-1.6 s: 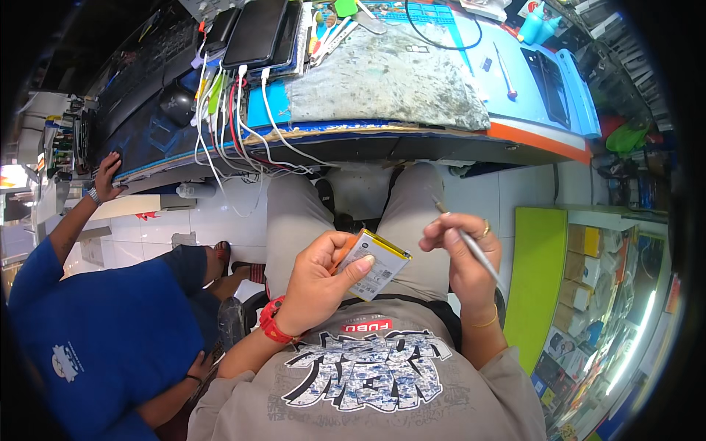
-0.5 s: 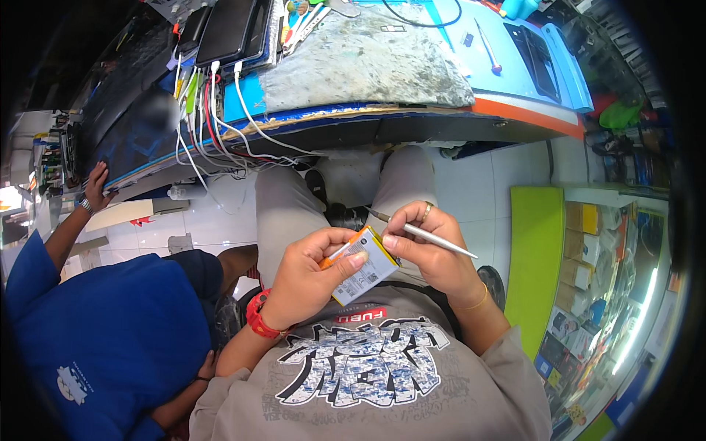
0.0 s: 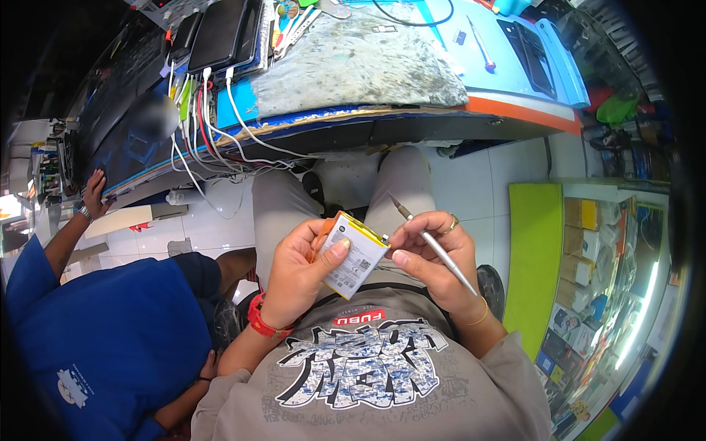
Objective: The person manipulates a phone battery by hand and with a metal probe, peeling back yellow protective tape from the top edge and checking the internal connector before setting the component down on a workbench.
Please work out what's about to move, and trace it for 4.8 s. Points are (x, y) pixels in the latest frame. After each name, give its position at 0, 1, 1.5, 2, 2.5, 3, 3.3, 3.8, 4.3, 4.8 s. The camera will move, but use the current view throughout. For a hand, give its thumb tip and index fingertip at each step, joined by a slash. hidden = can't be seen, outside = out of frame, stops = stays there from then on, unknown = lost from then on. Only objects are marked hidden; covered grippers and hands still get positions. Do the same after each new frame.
left hand: (344, 245)/(344, 227) (349, 248)/(347, 228) (351, 250)/(351, 229) (346, 251)/(347, 227) (345, 248)/(344, 232) (358, 258)/(353, 242) (359, 259)/(353, 242) (359, 258)/(354, 243) (353, 250)/(350, 236) (352, 247)/(352, 236)
right hand: (398, 257)/(407, 227) (405, 250)/(418, 219) (407, 254)/(417, 221) (394, 248)/(402, 227) (403, 237)/(410, 223) (392, 233)/(401, 225) (393, 233)/(400, 226) (391, 235)/(398, 225) (398, 235)/(405, 223) (398, 241)/(405, 218)

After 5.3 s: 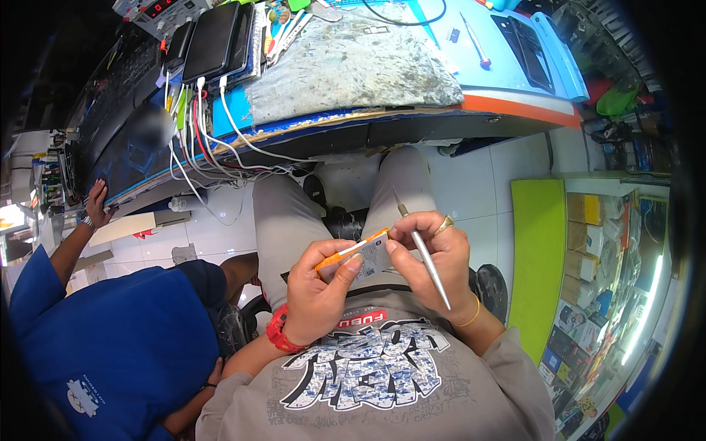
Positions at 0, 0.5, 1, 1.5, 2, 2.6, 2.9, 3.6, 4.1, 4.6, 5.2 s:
phone battery with yellow tape: (356, 257) (355, 253) (335, 247) (341, 247) (340, 252) (340, 257) (342, 256) (344, 253) (345, 257) (337, 246) (346, 255)
silver metal craft knife: (422, 249) (437, 228) (505, 33) (496, 42) stops
left hand: (357, 261)/(353, 245) (351, 257)/(345, 243) (325, 242)/(324, 224) (341, 255)/(334, 237) (341, 260)/(336, 243) (340, 256)/(337, 239) (347, 262)/(339, 245) (349, 263)/(340, 248) (351, 266)/(342, 251) (340, 255)/(330, 240) (348, 264)/(341, 247)
right hand: (392, 244)/(399, 228) (414, 226)/(417, 197) (509, 51)/(524, 60) (387, 231)/(384, 227) (385, 235)/(387, 235) (382, 239)/(380, 236) (381, 241)/(380, 236) (378, 241)/(383, 238) (371, 238)/(380, 237) (381, 236)/(385, 236) (370, 232)/(373, 228)

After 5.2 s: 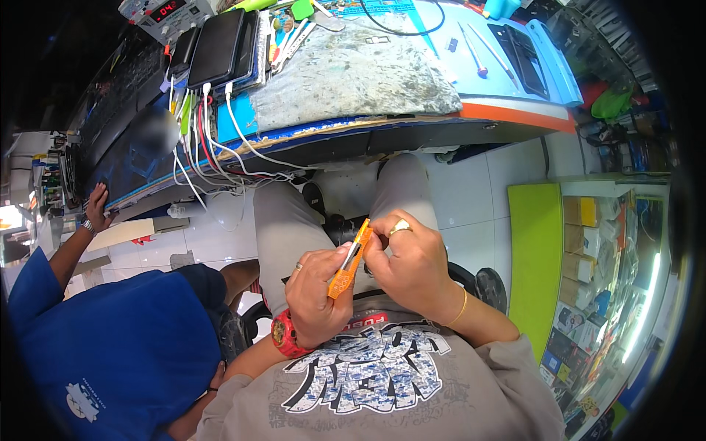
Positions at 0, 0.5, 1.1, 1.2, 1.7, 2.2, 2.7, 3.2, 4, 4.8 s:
left hand: (351, 268)/(346, 252) (345, 258)/(336, 244) (349, 261)/(341, 245) (349, 265)/(346, 246) (340, 251)/(330, 236) (338, 244)/(335, 229) (346, 250)/(348, 237) (350, 246)/(348, 231) (344, 249)/(351, 235) (344, 236)/(349, 220)
right hand: (373, 237)/(376, 233) (374, 238)/(382, 237) (377, 237)/(379, 230) (375, 238)/(378, 230) (383, 250)/(384, 253) (395, 259)/(379, 253) (387, 275)/(384, 274) (391, 282)/(378, 270) (404, 285)/(403, 277) (385, 277)/(388, 269)

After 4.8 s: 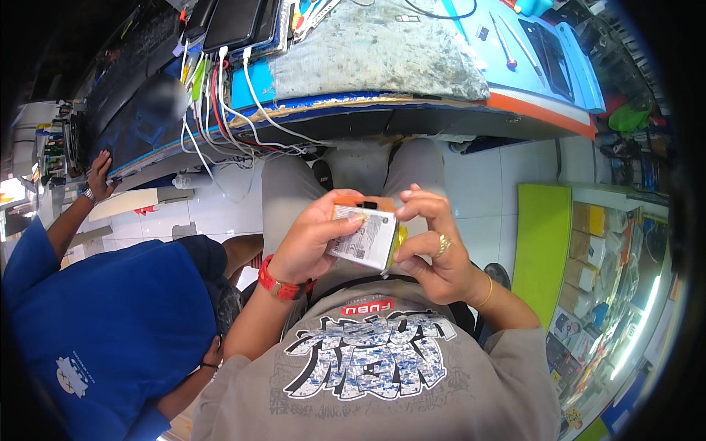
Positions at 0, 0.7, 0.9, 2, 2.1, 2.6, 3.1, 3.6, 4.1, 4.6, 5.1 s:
phone battery with yellow tape: (362, 236) (352, 227) (353, 229) (355, 226) (355, 227) (355, 225) (353, 228) (356, 233) (350, 236) (351, 234) (347, 228)
left hand: (358, 216)/(364, 199) (350, 221)/(336, 199) (349, 218)/(340, 197) (354, 231)/(336, 208) (354, 231)/(336, 210) (355, 229)/(338, 209) (353, 229)/(335, 207) (357, 233)/(340, 213) (350, 224)/(340, 200) (348, 218)/(343, 196) (345, 215)/(336, 192)
right hand: (398, 262)/(403, 254) (397, 231)/(390, 229) (399, 232)/(386, 232) (400, 235)/(402, 228) (400, 234)/(403, 228) (395, 230)/(399, 224) (401, 231)/(403, 225) (397, 233)/(400, 229) (396, 242)/(394, 242) (396, 242)/(392, 242) (396, 253)/(398, 245)

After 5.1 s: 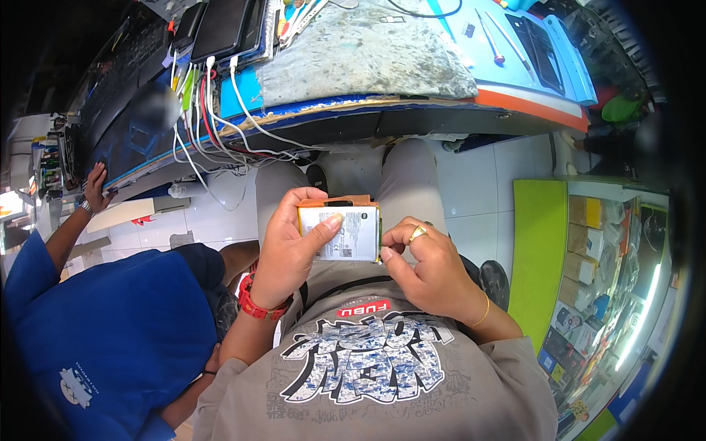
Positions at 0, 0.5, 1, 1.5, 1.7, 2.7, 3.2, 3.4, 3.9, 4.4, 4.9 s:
phone battery with yellow tape: (339, 232) (340, 232) (341, 234) (342, 236) (343, 237) (355, 232) (322, 239) (316, 239) (316, 246) (316, 246) (322, 246)
small metal scissors: hidden hidden hidden hidden hidden hidden hidden (301, 38) (307, 37) (311, 33) outside
left hand: (336, 219)/(327, 196) (338, 219)/(328, 198) (340, 220)/(331, 198) (339, 223)/(331, 200) (341, 226)/(331, 201) (352, 233)/(343, 215) (309, 221)/(319, 214) (299, 219)/(312, 214) (296, 219)/(309, 216) (297, 223)/(309, 214) (305, 222)/(313, 213)
right hand: (389, 255)/(391, 247) (388, 258)/(390, 249) (388, 255)/(389, 251) (389, 258)/(389, 253) (391, 257)/(390, 252) (376, 236)/(374, 227) (332, 24)/(318, 19) (326, 28)/(315, 25) (322, 25)/(309, 25) (324, 13)/(302, 15) outside

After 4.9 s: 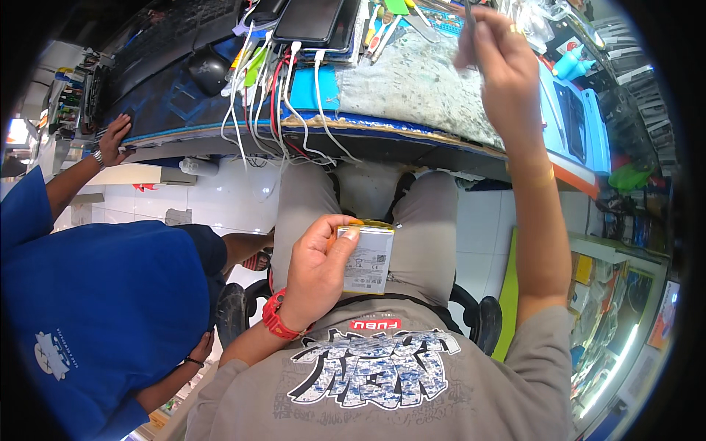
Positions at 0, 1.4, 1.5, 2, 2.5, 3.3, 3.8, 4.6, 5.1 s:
phone battery with yellow tape: (364, 258) (377, 273) (377, 274) (377, 275) (378, 276) stops
left hand: (353, 232)/(359, 225) (362, 242)/(369, 242) (363, 244)/(369, 244) (366, 246)/(373, 244) (367, 248)/(374, 247) (371, 249)/(378, 246) (368, 248)/(377, 251) (368, 250)/(379, 246) (373, 254)/(381, 247)
right hand: (472, 34)/(457, 21) (427, 266)/(418, 244) stops

